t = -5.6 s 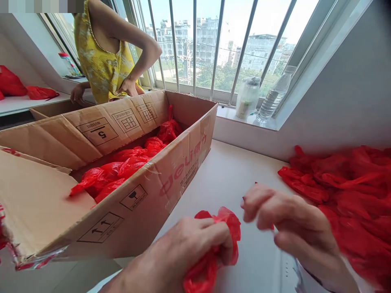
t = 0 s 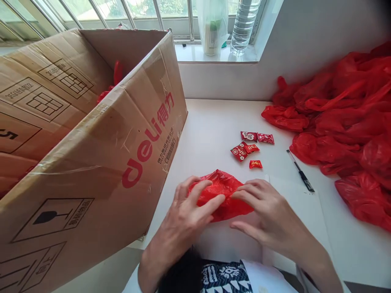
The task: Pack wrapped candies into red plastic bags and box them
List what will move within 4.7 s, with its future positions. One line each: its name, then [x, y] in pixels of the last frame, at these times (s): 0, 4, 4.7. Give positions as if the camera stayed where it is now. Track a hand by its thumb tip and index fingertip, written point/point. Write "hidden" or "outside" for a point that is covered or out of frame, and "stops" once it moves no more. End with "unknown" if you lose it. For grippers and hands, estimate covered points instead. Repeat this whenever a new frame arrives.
red plastic bag: [219, 196] [282, 267] [235, 229]

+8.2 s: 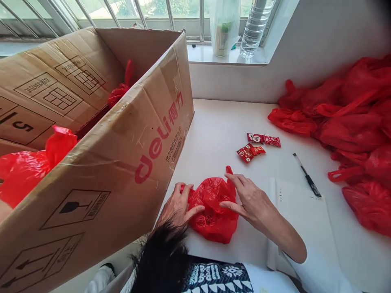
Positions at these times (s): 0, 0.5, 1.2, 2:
red plastic bag: [213, 209] [214, 192] [218, 189] [211, 191]
left hand: [201, 202]/[196, 186] [208, 232]/[206, 230] [213, 180]/[211, 186] [196, 186]/[196, 193]
right hand: [224, 200]/[225, 182] [260, 198]/[241, 205] [239, 186]/[238, 188] [232, 183]/[231, 187]

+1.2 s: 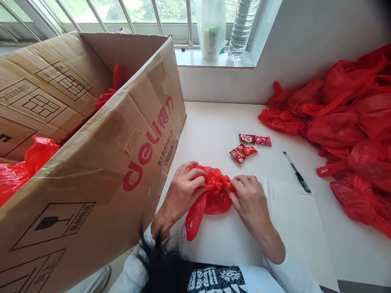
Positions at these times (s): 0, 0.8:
left hand: [206, 184]/[204, 190] [189, 191]/[189, 198]

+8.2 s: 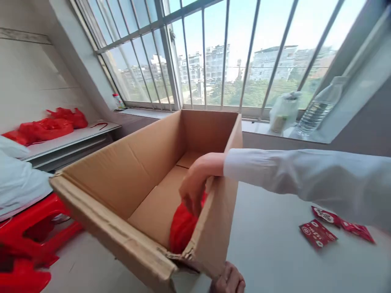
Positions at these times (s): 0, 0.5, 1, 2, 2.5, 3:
red plastic bag: hidden hidden outside [315, 274] [323, 271] [333, 278]
right hand: [175, 183]/[167, 183] outside outside outside/[353, 273] [376, 272]/[369, 277] outside

